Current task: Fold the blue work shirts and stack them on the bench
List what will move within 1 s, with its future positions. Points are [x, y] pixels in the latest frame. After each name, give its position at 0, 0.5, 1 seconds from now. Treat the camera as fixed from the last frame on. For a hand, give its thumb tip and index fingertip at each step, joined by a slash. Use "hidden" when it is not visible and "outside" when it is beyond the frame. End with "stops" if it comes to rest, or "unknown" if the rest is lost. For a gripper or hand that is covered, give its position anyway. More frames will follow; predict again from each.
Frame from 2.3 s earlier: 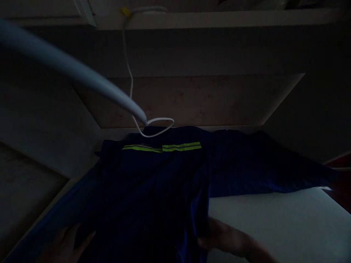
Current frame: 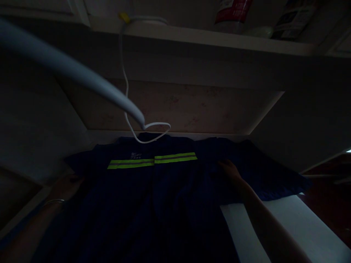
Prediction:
left hand: [86, 176]/[79, 182] [85, 173]/[82, 175] unknown

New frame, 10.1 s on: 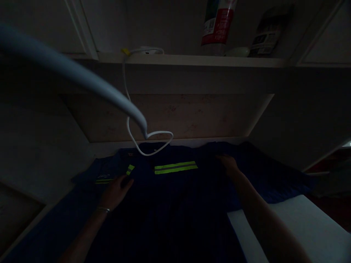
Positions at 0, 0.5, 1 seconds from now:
left hand: [133, 181]/[128, 178] [128, 178]/[127, 182] [120, 167]/[118, 166]
right hand: [216, 156]/[217, 153] [179, 163]/[177, 159] [192, 169]/[191, 162]

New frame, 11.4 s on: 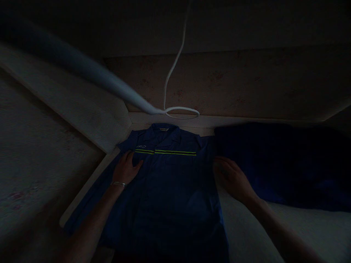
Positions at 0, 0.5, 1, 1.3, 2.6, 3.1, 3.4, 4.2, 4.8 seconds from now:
blue work shirt with thin yellow stripes: [156, 190] [155, 186] [155, 186] [157, 186] [165, 186] [169, 180] [168, 184] stops
left hand: [142, 161]/[135, 153] [109, 144]/[110, 144] [122, 141]/[117, 139] [142, 147]/[133, 145] [151, 137]/[150, 130] [178, 138]/[174, 133] [193, 189]/[195, 173] [192, 197]/[192, 179] [180, 175]/[179, 164]
right hand: [217, 168]/[214, 159] [212, 150]/[214, 148] [225, 148]/[226, 145] [215, 147]/[220, 144] [233, 141]/[236, 143] [244, 123]/[244, 126] [239, 143]/[239, 142] unknown

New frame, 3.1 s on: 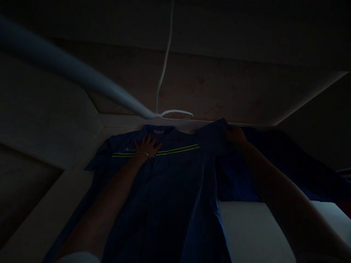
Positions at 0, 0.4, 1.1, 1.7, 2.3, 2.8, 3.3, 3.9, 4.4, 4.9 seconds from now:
blue work shirt with thin yellow stripes: [151, 194] [150, 200] [149, 199] [149, 198] [149, 198] [147, 198] [147, 197] [146, 196] [143, 196] [142, 199]
left hand: [160, 144]/[156, 138] [178, 203]/[179, 183] [177, 212]/[176, 190] [164, 187]/[162, 174] [96, 156]/[94, 155] [92, 156]/[85, 159] unknown
right hand: [222, 128]/[222, 131] [219, 148]/[218, 147] unknown

